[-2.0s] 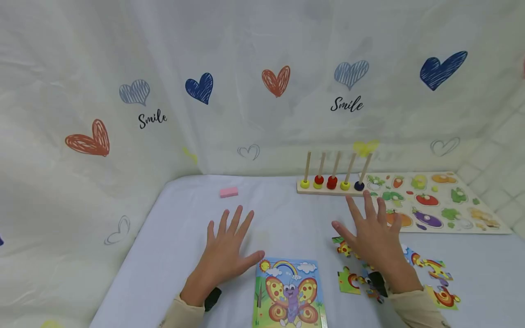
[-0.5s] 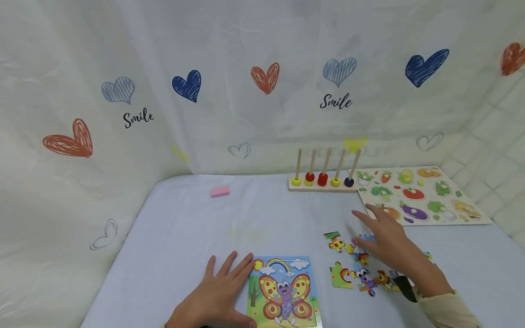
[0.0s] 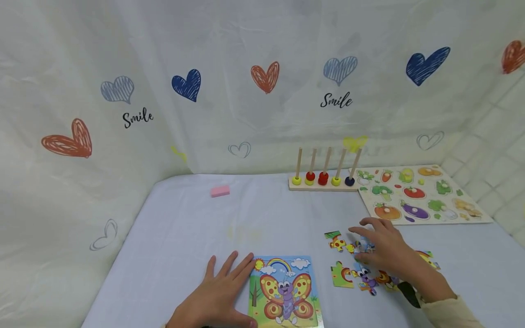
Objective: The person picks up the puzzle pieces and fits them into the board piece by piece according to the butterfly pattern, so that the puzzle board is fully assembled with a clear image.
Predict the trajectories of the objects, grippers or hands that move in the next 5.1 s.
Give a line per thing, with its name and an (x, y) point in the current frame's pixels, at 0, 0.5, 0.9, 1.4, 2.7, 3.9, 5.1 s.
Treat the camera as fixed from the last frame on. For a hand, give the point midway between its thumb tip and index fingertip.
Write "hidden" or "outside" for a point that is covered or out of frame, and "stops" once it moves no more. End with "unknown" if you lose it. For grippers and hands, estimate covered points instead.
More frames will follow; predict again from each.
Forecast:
sun and rainbow puzzle piece: (356, 251) (356, 251) (356, 252) (356, 255) (283, 263) (262, 269) (264, 268)
right hand: (358, 246) (360, 256) (361, 251) (360, 247) (290, 255) (269, 265) (271, 265)

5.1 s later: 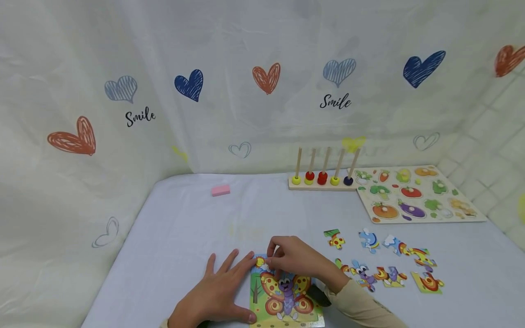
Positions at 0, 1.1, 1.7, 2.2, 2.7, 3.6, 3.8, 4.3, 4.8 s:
blue sky rainbow puzzle piece: (369, 240) (369, 240) (369, 240) (369, 240) (369, 240) (369, 238) (369, 238) (367, 236) (359, 234)
right hand: (273, 262) (314, 247) (345, 241) (369, 242) (381, 241) (380, 241) (380, 241) (378, 236) (370, 230)

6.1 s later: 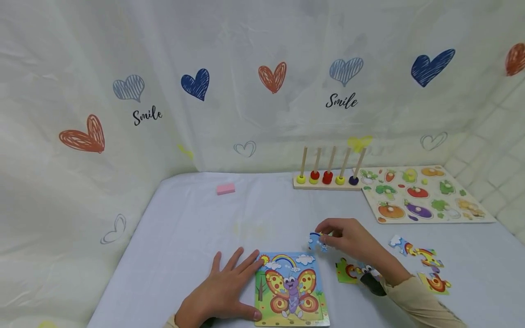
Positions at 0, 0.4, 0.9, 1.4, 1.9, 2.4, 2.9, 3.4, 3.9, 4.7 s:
blue sky rainbow puzzle piece: (317, 241) (299, 252) (285, 263) stops
right hand: (325, 237) (305, 245) (291, 256) (291, 261) (291, 261) (291, 262) (292, 262) (297, 254) (313, 249) (355, 246)

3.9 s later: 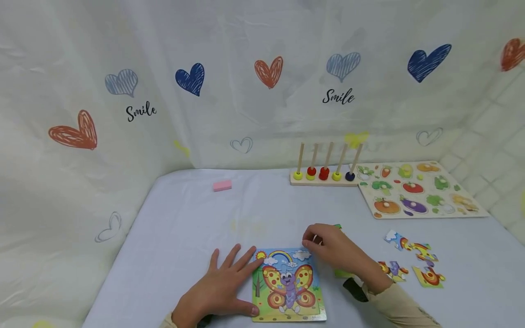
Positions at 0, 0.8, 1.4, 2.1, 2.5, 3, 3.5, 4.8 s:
cloud and wing puzzle piece: (396, 240) (396, 240) (396, 240) (398, 238) (398, 239) (400, 235) (384, 239) (311, 253)
right hand: (310, 245) (351, 242) (387, 237) (402, 241) (402, 241) (406, 239) (391, 234) (319, 248)

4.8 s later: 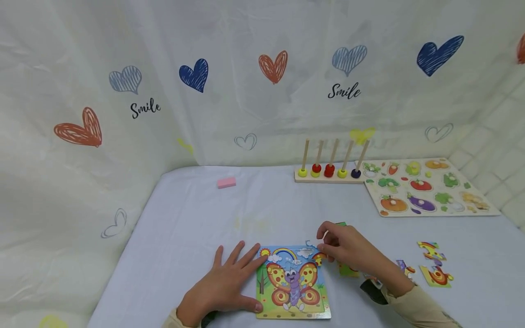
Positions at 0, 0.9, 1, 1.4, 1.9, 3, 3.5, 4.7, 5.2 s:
cloud and wing puzzle piece: (315, 251) (306, 257) stops
right hand: (324, 246) (312, 254) (312, 254) (311, 254) (310, 254) (349, 239) (354, 234) (350, 229) (344, 226)

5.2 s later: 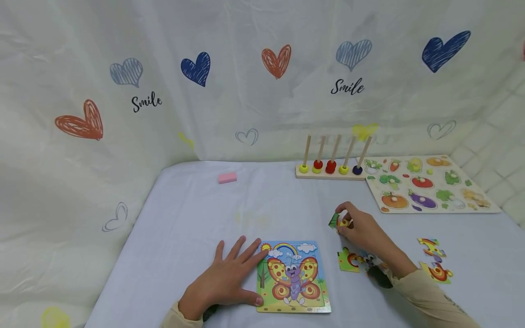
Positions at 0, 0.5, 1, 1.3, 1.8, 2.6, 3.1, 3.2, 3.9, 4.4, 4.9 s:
green tree and wing puzzle piece: (340, 220) (321, 227) (299, 244) (284, 254) (274, 268) stops
right hand: (344, 222) (328, 227) (309, 245) (296, 254) (284, 265) (282, 270) (282, 269) (283, 268) (324, 256) (354, 251) (377, 247)

